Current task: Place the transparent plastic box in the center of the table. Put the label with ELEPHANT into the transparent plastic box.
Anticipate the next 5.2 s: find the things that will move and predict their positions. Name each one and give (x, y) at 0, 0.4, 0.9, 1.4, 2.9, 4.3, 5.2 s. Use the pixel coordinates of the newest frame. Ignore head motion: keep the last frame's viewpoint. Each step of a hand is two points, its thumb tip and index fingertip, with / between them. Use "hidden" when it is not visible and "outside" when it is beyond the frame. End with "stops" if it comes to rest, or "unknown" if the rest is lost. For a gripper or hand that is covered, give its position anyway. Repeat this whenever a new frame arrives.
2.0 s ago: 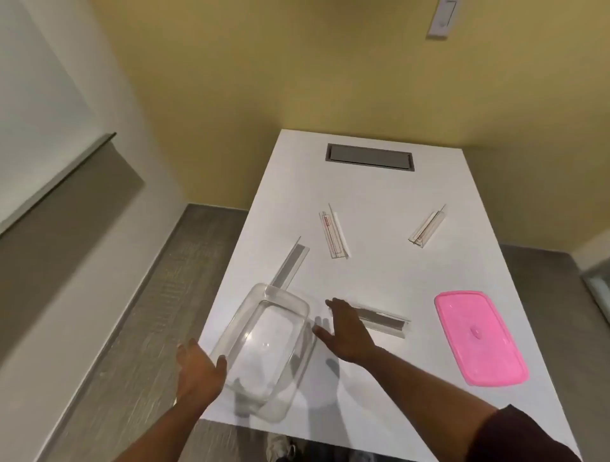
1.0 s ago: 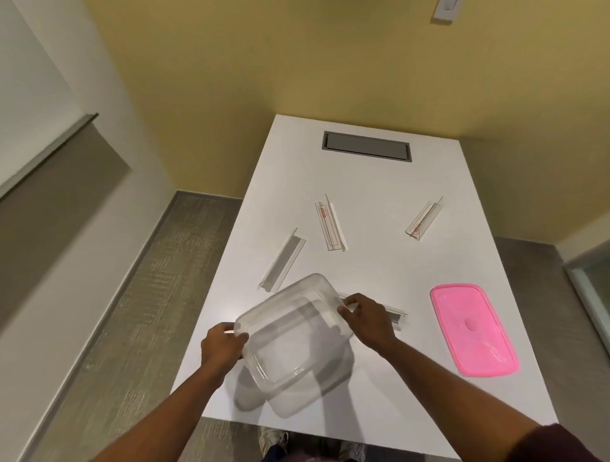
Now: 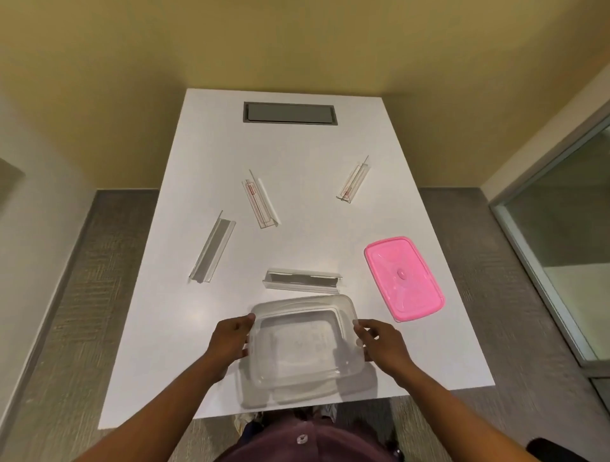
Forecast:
ELEPHANT label: (302, 279) (302, 279) (302, 279) (302, 279) (295, 237) (302, 225) (307, 267)
left hand: (253, 315)/(258, 323) (253, 316)/(259, 323) (254, 313)/(260, 321) (249, 280)/(253, 291) (262, 213)/(279, 207) (284, 239)/(284, 229) (287, 270)/(288, 256)
right hand: (355, 323)/(354, 323) (354, 330)/(353, 327) (353, 330)/(354, 328) (350, 277)/(350, 284) (318, 240)/(319, 232) (316, 227)/(316, 232) (339, 272)/(331, 256)

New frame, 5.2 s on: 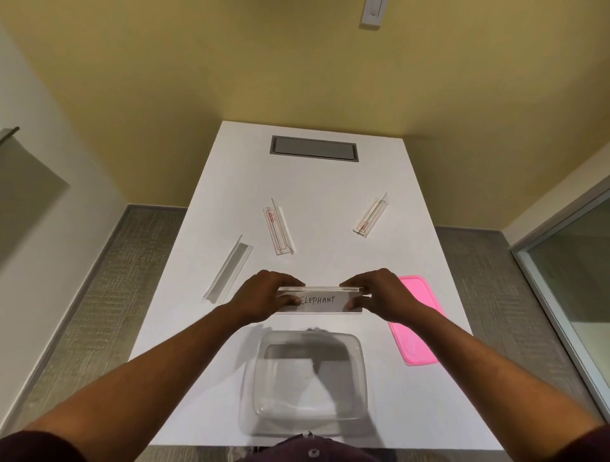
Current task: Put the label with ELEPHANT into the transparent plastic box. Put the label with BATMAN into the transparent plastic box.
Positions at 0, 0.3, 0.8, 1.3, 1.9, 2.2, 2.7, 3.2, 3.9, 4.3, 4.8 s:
ELEPHANT label: (319, 299) (320, 329) (309, 362) stops
left hand: (299, 300)/(301, 286) (279, 336)/(281, 316) (274, 363)/(277, 340) (259, 364)/(262, 358) (260, 361)/(266, 351) (259, 359)/(269, 348) (272, 361)/(274, 347) (263, 328)/(258, 334) (189, 295)/(190, 304) (198, 299)/(200, 303) (204, 306)/(201, 302)
right hand: (351, 307)/(343, 290) (356, 340)/(353, 323) (342, 370)/(337, 345) (342, 364)/(335, 356) (348, 363)/(336, 360) (356, 388)/(341, 376) (344, 364)/(335, 354) (316, 327)/(320, 324) (243, 243)/(242, 247) (228, 242)/(235, 232) (229, 240)/(229, 241)

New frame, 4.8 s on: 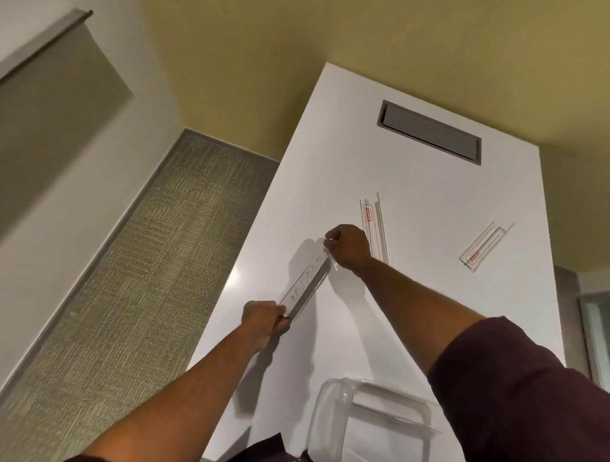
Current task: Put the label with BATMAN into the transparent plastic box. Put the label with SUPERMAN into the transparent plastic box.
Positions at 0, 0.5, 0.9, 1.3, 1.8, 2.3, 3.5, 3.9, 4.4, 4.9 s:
BATMAN label: (306, 284) (325, 298) (364, 327) (396, 353) (422, 409) (417, 452) outside outside outside outside
left hand: (284, 314)/(281, 308) (285, 307)/(283, 294) (327, 329)/(326, 299) (341, 357)/(358, 321) (376, 417)/(382, 381) (376, 452)/(380, 419) (345, 440)/(352, 438) (349, 442)/(354, 439) (369, 459)/(371, 435) (380, 368)/(378, 363)
right hand: (328, 242)/(327, 242) (368, 296)/(369, 277) (403, 347)/(413, 325) (434, 380)/(438, 359) (464, 428)/(467, 402) outside/(452, 441) outside/(430, 459) outside/(430, 458) outside/(423, 445) (458, 395)/(460, 368)

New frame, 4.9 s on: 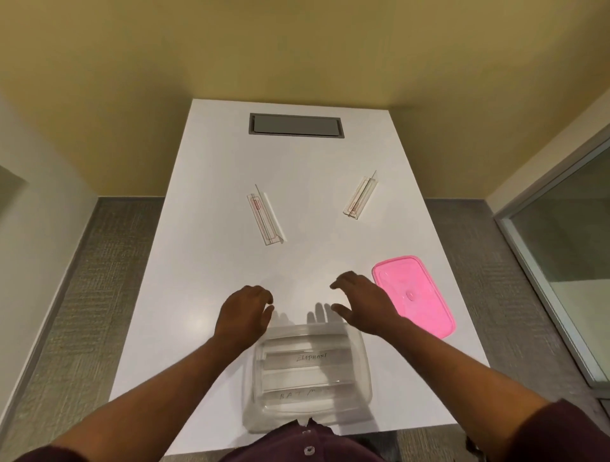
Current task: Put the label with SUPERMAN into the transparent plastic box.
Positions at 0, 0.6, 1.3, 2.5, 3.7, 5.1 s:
SUPERMAN label: (266, 216) (266, 216) (274, 207) (306, 236) (307, 365) (312, 387)
left hand: (269, 310)/(266, 307) (266, 228)/(260, 231) (267, 221)/(273, 219) (285, 256)/(287, 231) (280, 380)/(287, 344) (277, 380)/(284, 364)
right hand: (334, 305)/(333, 285) (297, 247)/(299, 222) (290, 218)/(288, 206) (331, 238)/(336, 224) (335, 373)/(329, 339) (337, 386)/(332, 363)

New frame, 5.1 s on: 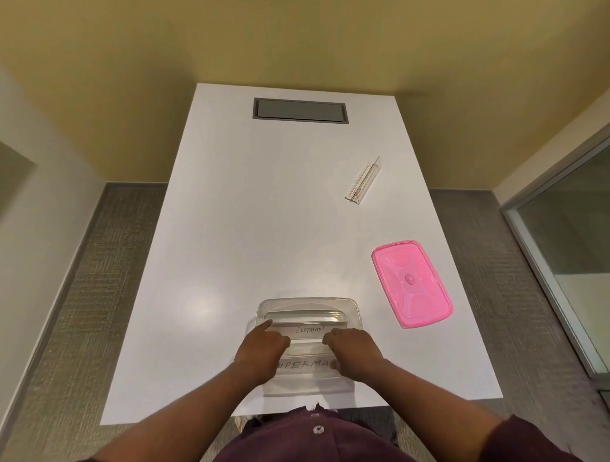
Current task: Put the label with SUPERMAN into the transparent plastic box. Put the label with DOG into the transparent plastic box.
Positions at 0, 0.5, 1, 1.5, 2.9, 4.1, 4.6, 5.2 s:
DOG label: (363, 182) (363, 182) (363, 182) (363, 182) (362, 203) (312, 249) (310, 311) (309, 320)
left hand: (275, 355)/(283, 341) (314, 304)/(313, 308) (332, 219)/(333, 220) (353, 197)/(346, 193) (338, 202)/(341, 202) (282, 248)/(276, 245) (284, 321)/(280, 303) (282, 320)/(280, 308)
right hand: (333, 363)/(329, 341) (339, 299)/(343, 289) (381, 212)/(387, 199) (380, 173)/(393, 160) (387, 193)/(383, 187) (340, 268)/(341, 234) (339, 328)/(338, 295) (354, 344)/(347, 317)

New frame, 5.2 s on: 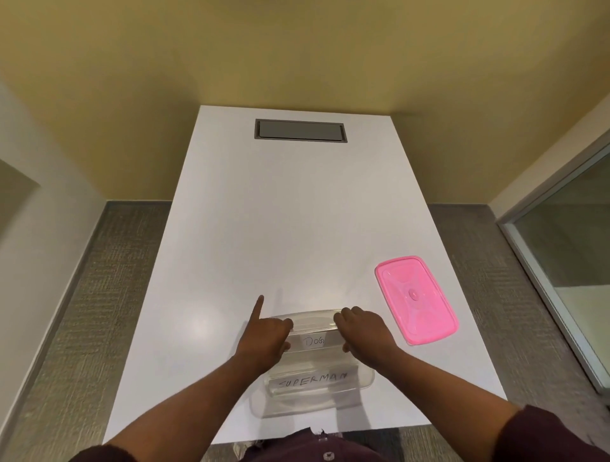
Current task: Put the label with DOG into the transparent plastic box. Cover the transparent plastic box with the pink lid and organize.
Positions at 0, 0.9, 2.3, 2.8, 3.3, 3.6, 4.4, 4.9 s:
pink lid: (416, 299) (416, 299) (416, 299) (416, 298) (419, 286) (409, 263) (329, 291) (315, 329)
left hand: (288, 340)/(285, 326) (282, 339)/(281, 330) (387, 295)/(383, 292) (412, 308)/(402, 311) (416, 282)/(405, 296) (369, 247)/(374, 267) (285, 293)/(283, 275) (266, 312)/(265, 310)
right hand: (361, 362)/(353, 335) (368, 351)/(352, 348) (419, 309)/(425, 298) (436, 314)/(445, 291) (455, 289)/(460, 273) (449, 274)/(447, 261) (370, 312)/(376, 286) (363, 316)/(364, 307)

